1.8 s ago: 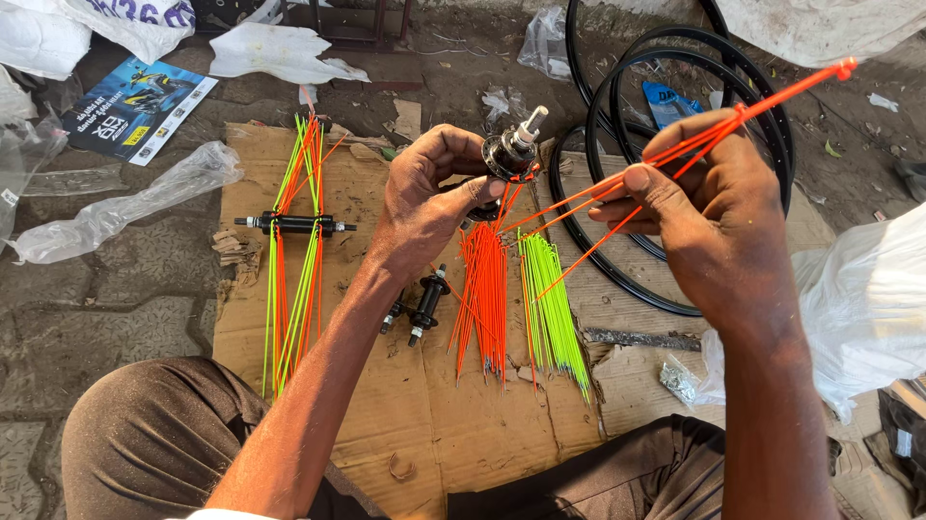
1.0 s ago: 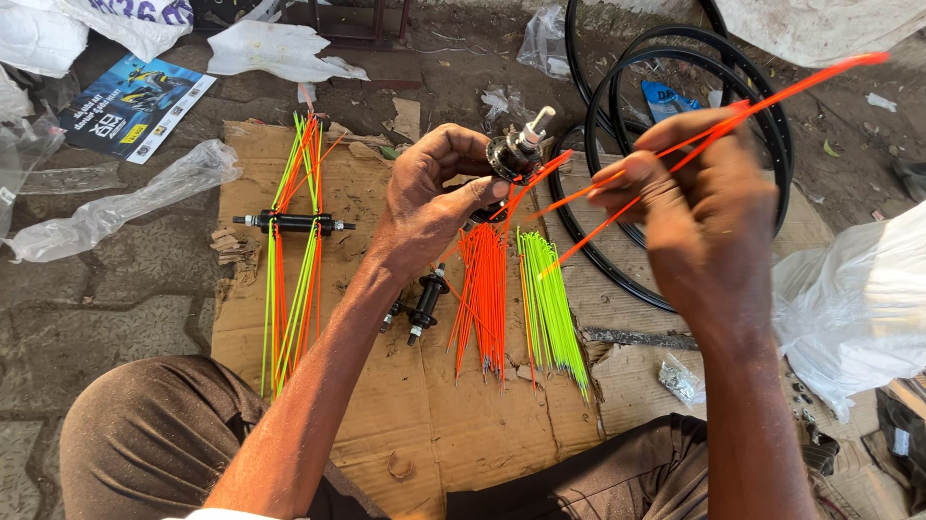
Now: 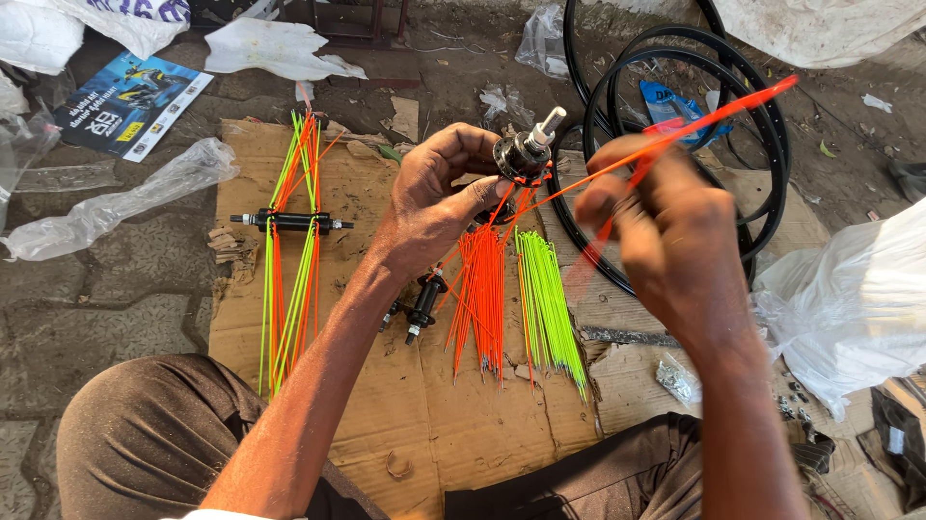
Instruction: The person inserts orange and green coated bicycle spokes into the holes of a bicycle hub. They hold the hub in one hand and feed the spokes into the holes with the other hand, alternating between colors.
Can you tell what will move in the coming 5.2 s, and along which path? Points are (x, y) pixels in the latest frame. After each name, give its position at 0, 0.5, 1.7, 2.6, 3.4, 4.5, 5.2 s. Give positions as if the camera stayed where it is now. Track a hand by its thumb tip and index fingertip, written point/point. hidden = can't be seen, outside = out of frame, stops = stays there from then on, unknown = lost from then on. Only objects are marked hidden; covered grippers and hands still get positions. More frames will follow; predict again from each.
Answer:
black bicycle hub with silver axle: (519, 160) (510, 149) (525, 159) (502, 148) (505, 152) (531, 161) (502, 148)
bunch of orange spokes: (658, 146) (697, 138) hidden hidden hidden hidden hidden
left hand: (506, 184)/(504, 156) (497, 164)/(504, 143) (506, 175)/(515, 147) (482, 156)/(503, 134) (482, 163)/(506, 143) (512, 177)/(541, 146) (464, 118)/(491, 135)
right hand: (611, 188)/(602, 169) (741, 98)/(741, 101) (501, 291)/(514, 279) (654, 159)/(687, 136) (665, 133)/(708, 118) (504, 287)/(518, 159) (538, 274)/(552, 231)

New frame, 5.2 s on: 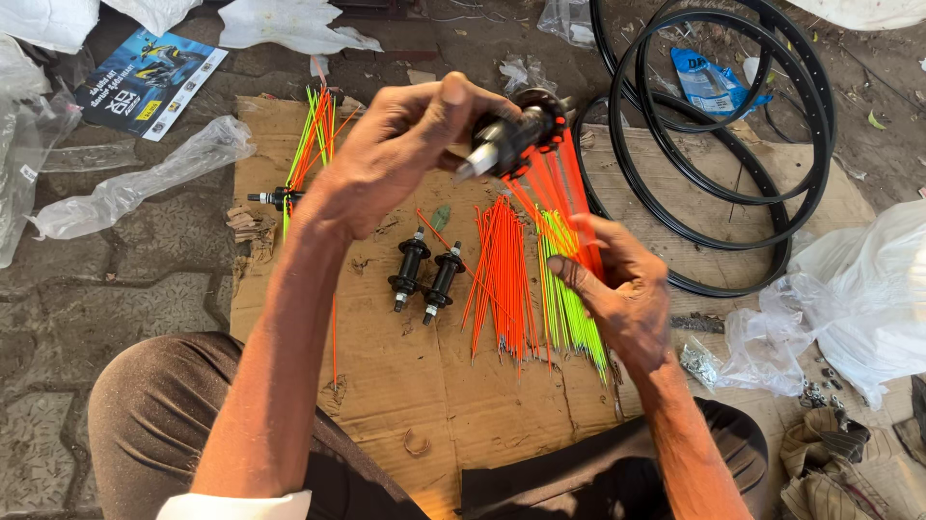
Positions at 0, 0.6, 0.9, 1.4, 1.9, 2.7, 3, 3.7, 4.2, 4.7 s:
black bicycle hub with silver axle: (518, 131) (489, 145) (500, 143) (510, 141) (514, 145) (520, 159) (531, 179) (521, 158) stops
bunch of neon green spokes: hidden hidden (582, 299) (622, 286) (651, 282) (785, 112) (730, 106) (783, 93) (780, 116) (777, 134)
left hand: (477, 99)/(507, 117) (484, 176)/(504, 125) (493, 172)/(509, 114) (496, 166)/(524, 133) (514, 167)/(522, 151) (511, 176)/(522, 171) (523, 196)/(545, 174) (511, 178)/(528, 163) stops
right hand: (556, 265)/(572, 220) (563, 252)/(559, 251) (563, 278)/(588, 270) (610, 255)/(611, 263) (630, 267)/(627, 259) (796, 64)/(835, 42) (701, 89)/(707, 54) (773, 87)/(818, 62) (803, 98)/(842, 87) (767, 129)/(821, 119)

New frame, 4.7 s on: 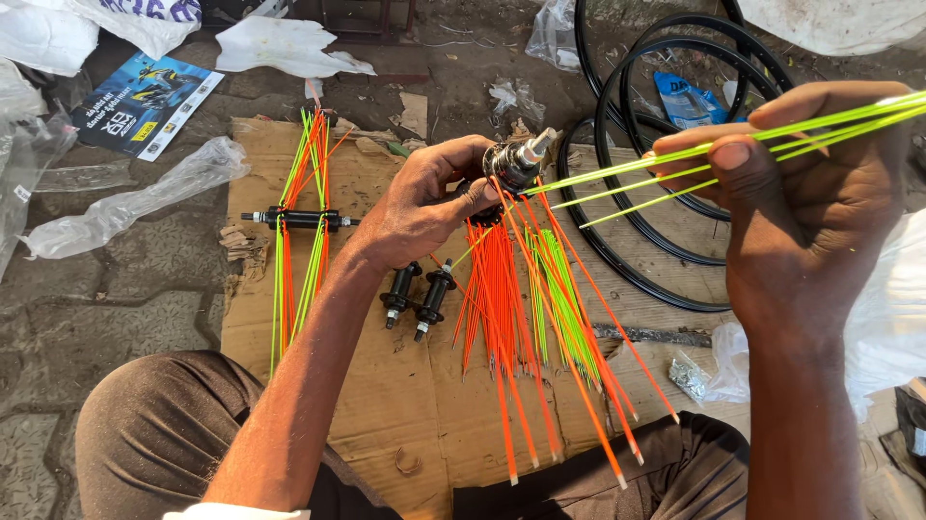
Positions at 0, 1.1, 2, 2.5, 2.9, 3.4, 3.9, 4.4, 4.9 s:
black bicycle hub with silver axle: (508, 168) (510, 162) (517, 166) (527, 180) (496, 142) (484, 130) (487, 131) (495, 139) (493, 137)
bunch of neon green spokes: (738, 150) (758, 108) (734, 124) (635, 129) (484, 221) (470, 213) (477, 217) (480, 219) hidden
bunch of neon green spokes: hidden hidden hidden hidden hidden (584, 312) (628, 320) (732, 198) (698, 155)
left hand: (502, 191)/(512, 177) (499, 192)/(506, 153) (511, 203)/(511, 156) (514, 212)/(523, 175) (488, 180)/(487, 142) (484, 167)/(481, 131) (494, 163)/(481, 131) (499, 173)/(487, 139) (497, 168)/(484, 139)
right hand: (729, 146)/(777, 136) (810, 87)/(835, 78) (734, 103)/(778, 107) (609, 148)/(616, 115) (676, 186)/(669, 185) (572, 289)/(582, 283) (607, 320)/(605, 304) (681, 187)/(707, 157) (652, 143)/(700, 130)

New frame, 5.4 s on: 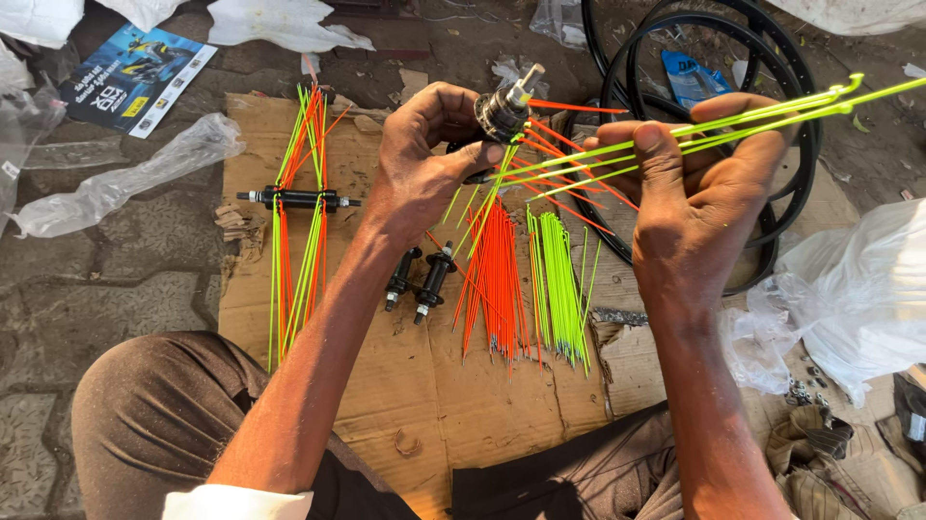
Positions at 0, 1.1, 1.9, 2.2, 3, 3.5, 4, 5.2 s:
black bicycle hub with silver axle: (498, 117) (505, 122) (515, 123) (513, 121) (520, 133) (518, 128) (521, 129) (525, 139)
bunch of neon green spokes: (702, 136) (716, 136) (754, 104) (739, 109) (684, 106) (751, 131) (733, 134) hidden
left hand: (504, 149)/(490, 121) (506, 156)/(500, 122) (468, 154)/(512, 125) (469, 160)/(517, 123) (488, 160)/(522, 140) (489, 151)/(521, 133) (482, 166)/(525, 132) (510, 167)/(529, 118)
right hand: (654, 120)/(708, 104) (651, 125)/(679, 113) (781, 85)/(800, 79) (710, 91)/(735, 88) (637, 126)/(634, 108) (710, 106)/(754, 122) (631, 126)/(651, 129) (582, 284)/(600, 277)

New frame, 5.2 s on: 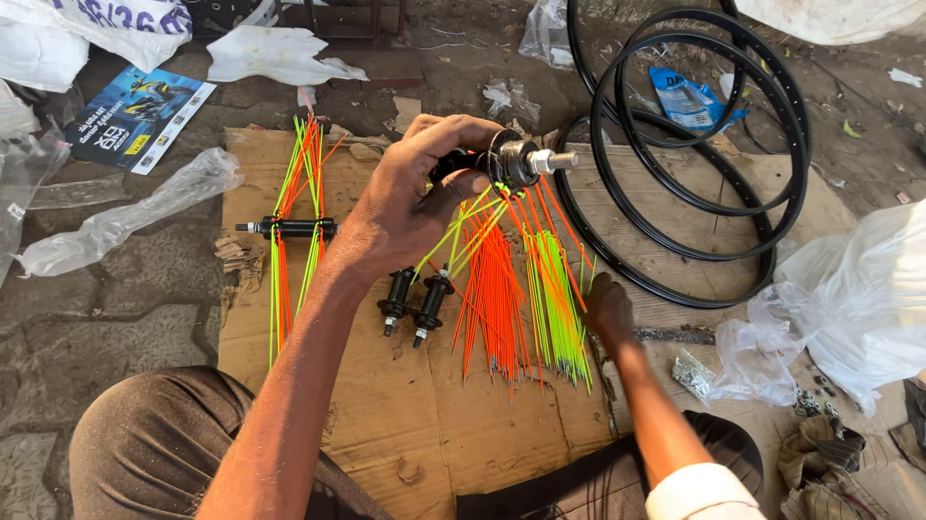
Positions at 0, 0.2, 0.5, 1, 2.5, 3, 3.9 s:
black bicycle hub with silver axle: (503, 160) (496, 151) (500, 152) (498, 146) (515, 145) (518, 148) (538, 185)
neon green spoke: hidden hidden (681, 237) (735, 164) hidden hidden hidden
left hand: (490, 187)/(506, 140) (485, 180)/(496, 134) (483, 175)/(497, 137) (473, 180)/(498, 138) (503, 177)/(503, 141) (502, 174)/(507, 139) (524, 198)/(541, 156)
right hand: (577, 294)/(595, 286) (578, 305)/(583, 291) (675, 256)/(671, 250) (690, 156)/(737, 150) (519, 211)/(532, 196) (552, 229)/(551, 208) (642, 226)/(593, 170)

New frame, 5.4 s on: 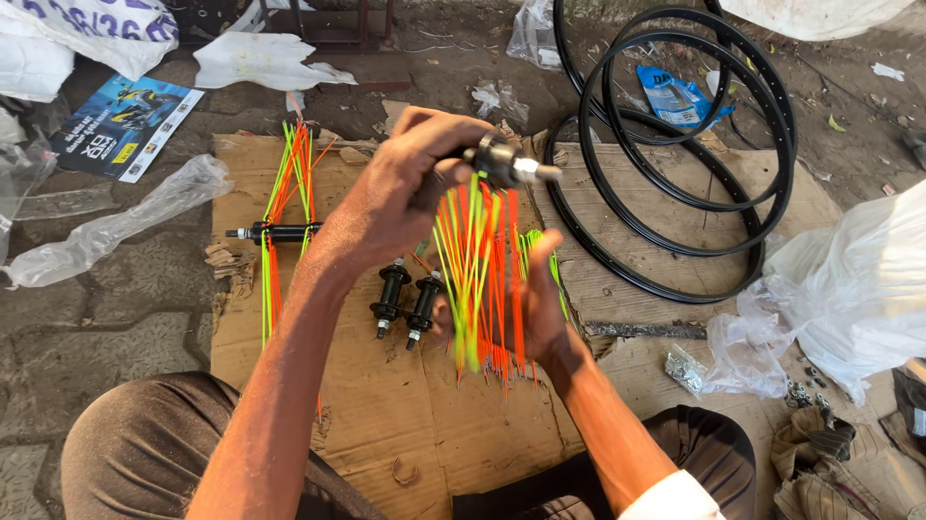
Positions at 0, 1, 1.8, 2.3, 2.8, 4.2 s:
black bicycle hub with silver axle: (492, 160) (521, 298) (450, 211) stops
bunch of orange spokes: hidden hidden (538, 288) (555, 310) (519, 310) (665, 166)
left hand: (467, 166)/(498, 134) (547, 216)/(545, 225) (373, 102)/(403, 118) (379, 99)/(409, 116) (365, 103)/(400, 115) (370, 102)/(405, 119)
right hand: (544, 258)/(439, 250) (477, 274)/(486, 264) (541, 248)/(541, 248) (537, 302)/(533, 295) (495, 318)/(493, 287) (598, 168)/(619, 151)

